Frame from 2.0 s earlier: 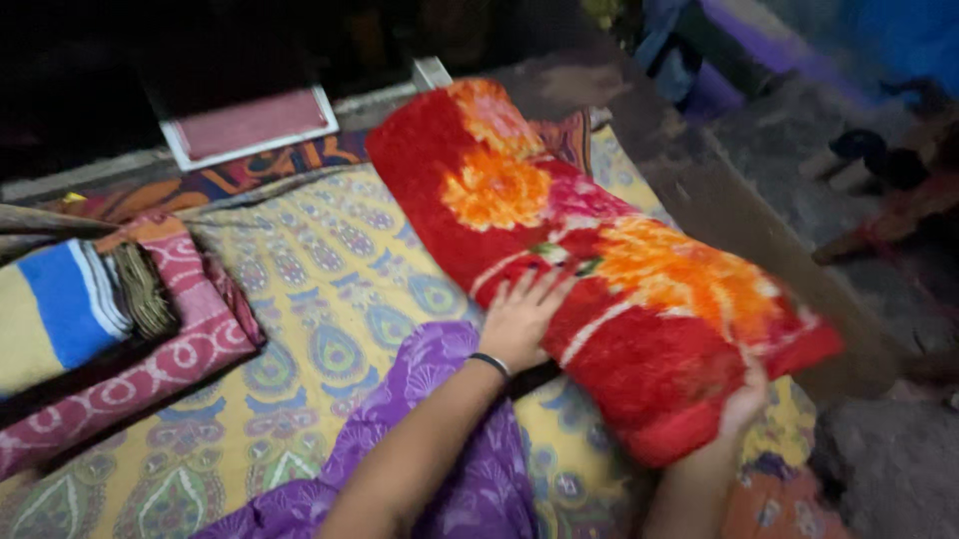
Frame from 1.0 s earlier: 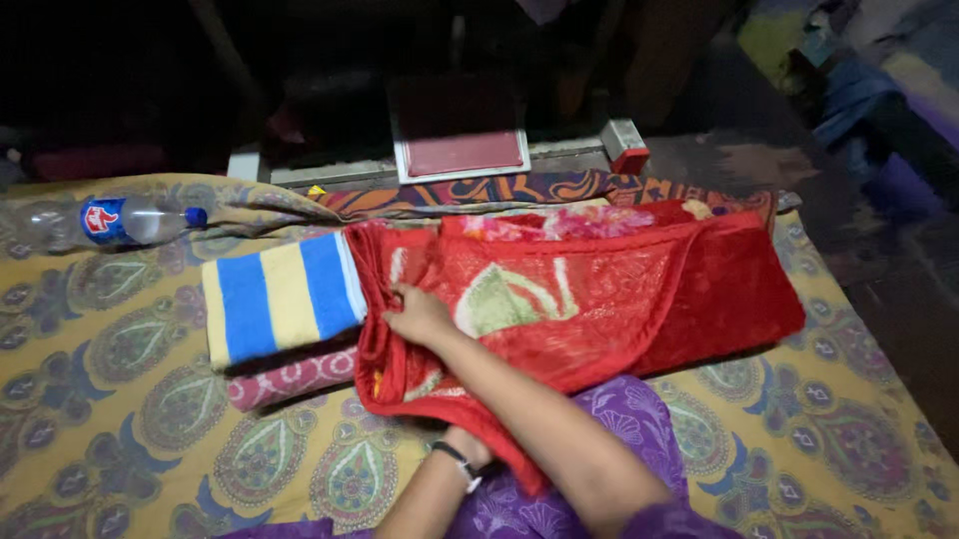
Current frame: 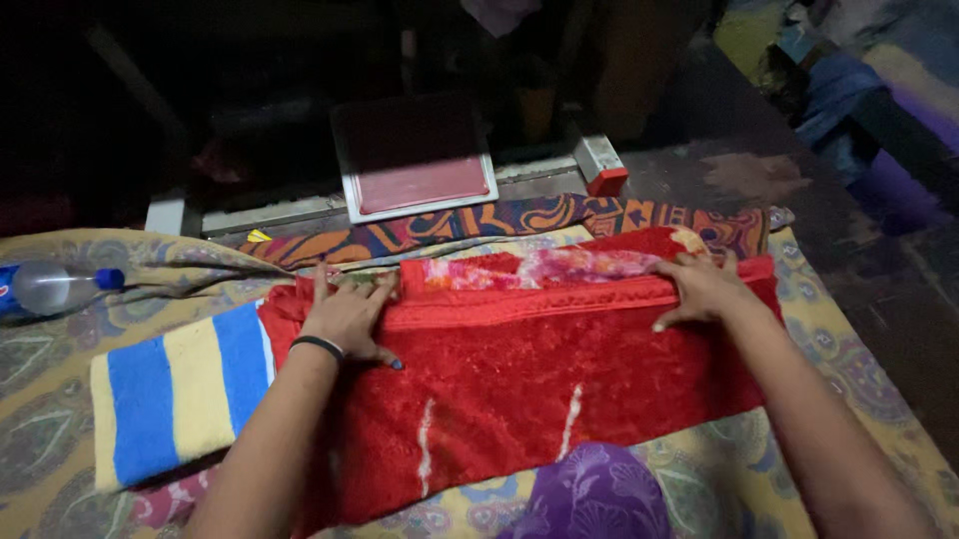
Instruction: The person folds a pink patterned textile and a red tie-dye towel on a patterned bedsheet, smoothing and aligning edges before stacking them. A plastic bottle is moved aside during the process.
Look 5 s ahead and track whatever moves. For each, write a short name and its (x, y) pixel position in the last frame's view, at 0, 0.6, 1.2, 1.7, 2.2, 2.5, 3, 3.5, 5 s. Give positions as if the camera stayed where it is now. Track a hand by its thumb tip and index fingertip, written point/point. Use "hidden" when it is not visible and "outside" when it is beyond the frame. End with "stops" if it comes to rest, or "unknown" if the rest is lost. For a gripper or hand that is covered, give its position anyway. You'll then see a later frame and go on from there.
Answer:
red floral fleece towel: (524, 367) (516, 327) (502, 343) (509, 350) (496, 326) (484, 324) (505, 325) (609, 310) (488, 339)
left hand: (397, 369)/(391, 277) (340, 305)/(326, 277) (330, 272)/(328, 251) (331, 300)/(329, 270) (542, 308)/(520, 258) (539, 310)/(519, 260) (532, 313)/(513, 269) (557, 332)/(556, 290) (369, 232)/(401, 259)
right hand: (661, 330)/(652, 269) (681, 230)/(670, 196) (617, 265)/(632, 237) (600, 247)/(617, 220) (549, 324)/(555, 273) (704, 298)/(717, 258) (666, 333)/(639, 321) (737, 323)/(723, 305) (573, 421)/(545, 378)

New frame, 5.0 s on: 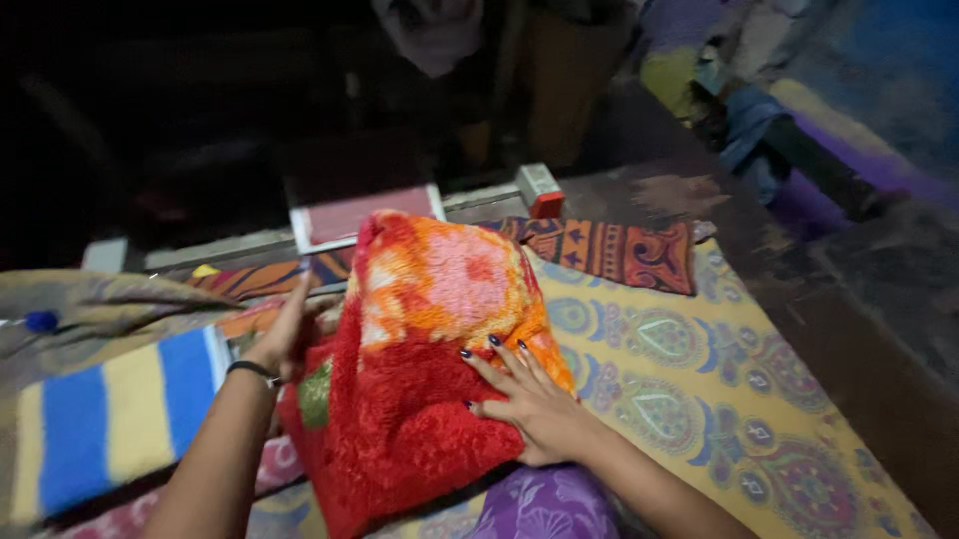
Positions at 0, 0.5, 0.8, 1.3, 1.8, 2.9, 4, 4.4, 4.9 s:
red floral fleece towel: (427, 374) (410, 388) (414, 365) (431, 385) (418, 384) (411, 387) (405, 401) (405, 397) (407, 409)
left hand: (305, 280)/(342, 303) (383, 324)/(330, 286) (322, 384)/(286, 392) (374, 455)/(387, 423) (326, 428)/(314, 399) (364, 459)/(273, 445) (305, 430)/(299, 410) (295, 380)/(291, 369) (308, 390)/(306, 384)
right hand: (510, 448)/(479, 408) (486, 460)/(461, 414) (502, 380)/(488, 326) (430, 260)/(434, 247) (509, 282)/(489, 269) (309, 323)/(335, 319) (323, 344)/(329, 323) (412, 313)/(407, 335) (402, 318)/(396, 309)

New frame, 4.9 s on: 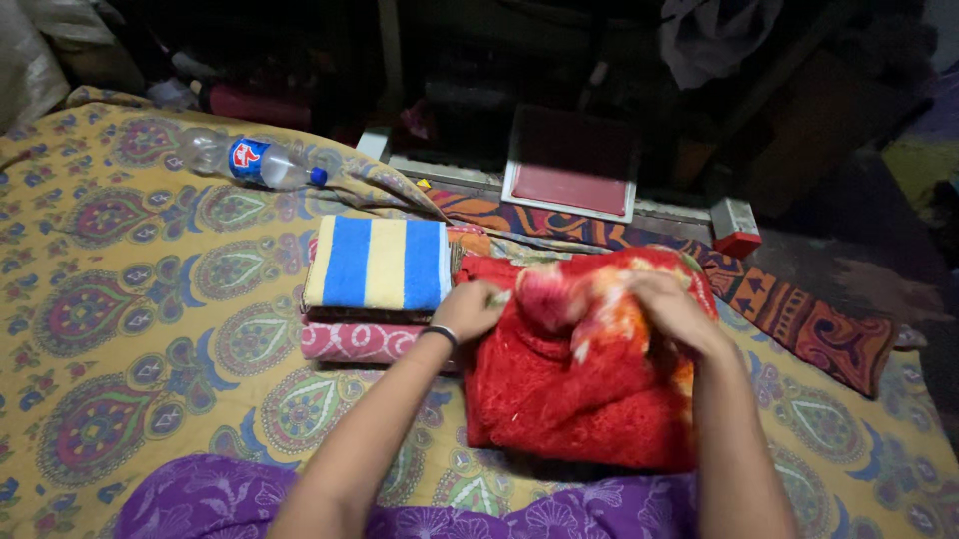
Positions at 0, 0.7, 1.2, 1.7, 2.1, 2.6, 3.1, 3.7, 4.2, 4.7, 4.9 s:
red floral fleece towel: (584, 359) (593, 331) (586, 348) (589, 352) (582, 340) (570, 341) (574, 345) (582, 347) (581, 351) (586, 357) (582, 350)
left hand: (501, 306)/(497, 301) (482, 355)/(468, 323) (476, 410)/(475, 373) (478, 424)/(465, 372) (529, 360)/(504, 308) (548, 327)/(529, 272) (545, 336)/(534, 283) (543, 334)/(538, 283) (582, 294)/(569, 246) (543, 291)/(528, 254) (535, 290)/(528, 253)
right hand: (632, 280)/(621, 271) (542, 239)/(545, 223) (532, 281)/(565, 236) (495, 306)/(523, 251) (504, 299)/(520, 255) (607, 313)/(641, 270) (610, 324)/(643, 280) (615, 325)/(651, 285) (587, 332)/(620, 280) (545, 356)/(567, 303) (546, 359)/(567, 306)

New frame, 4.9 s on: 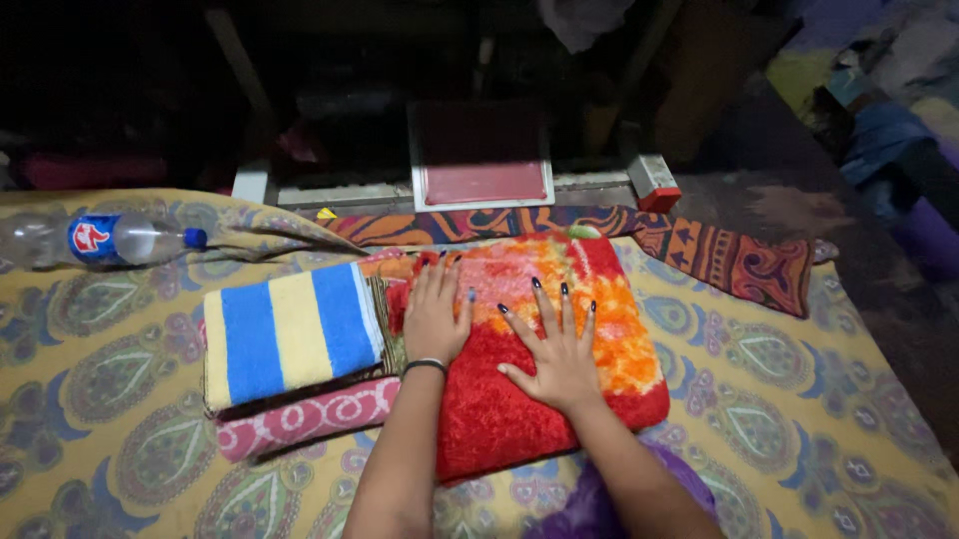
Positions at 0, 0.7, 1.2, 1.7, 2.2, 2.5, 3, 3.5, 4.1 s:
red floral fleece towel: (532, 347) (517, 346) (502, 359) (502, 341) (502, 343) (504, 348) (514, 342) (530, 351) (535, 350)
left hand: (471, 296)/(454, 260) (400, 373)/(368, 327) (314, 402)/(243, 393) (405, 357)/(397, 346) (405, 266)/(404, 269) (411, 288)/(411, 281) (428, 420)/(396, 357) (458, 438)/(423, 410) (450, 438)/(417, 409)
right hand: (498, 368)/(505, 309) (498, 351)/(514, 283) (392, 383)/(430, 300) (395, 324)/(454, 245) (506, 328)/(509, 264) (469, 333)/(495, 268) (392, 357)/(419, 283) (410, 353)/(435, 276) (417, 348)/(440, 284)

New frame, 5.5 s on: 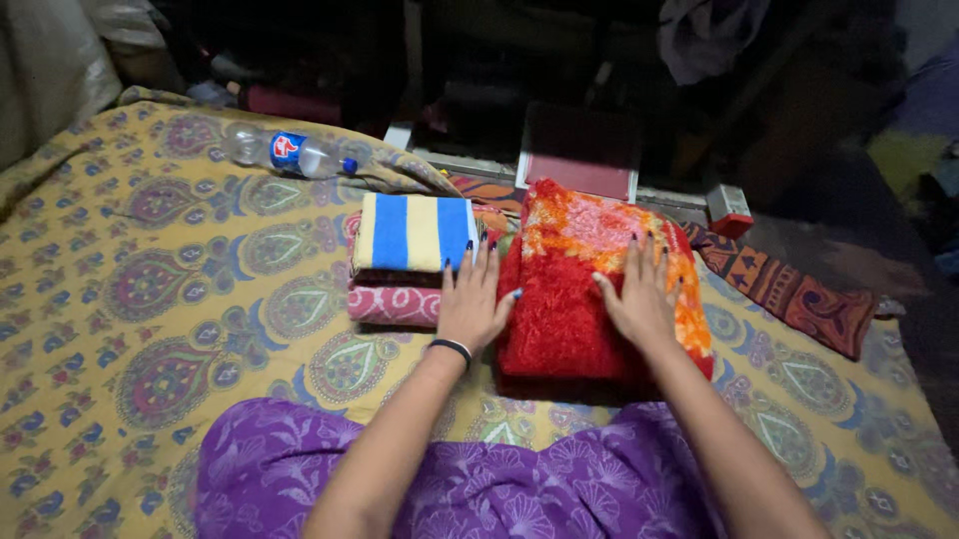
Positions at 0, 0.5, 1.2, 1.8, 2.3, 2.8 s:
left hand: (512, 295)/(490, 249) (443, 304)/(425, 246) (421, 307)/(399, 251) (418, 308)/(395, 254) stops
right hand: (596, 279)/(636, 240) (533, 310)/(568, 258) (519, 314)/(556, 267) (516, 320)/(553, 272) stops

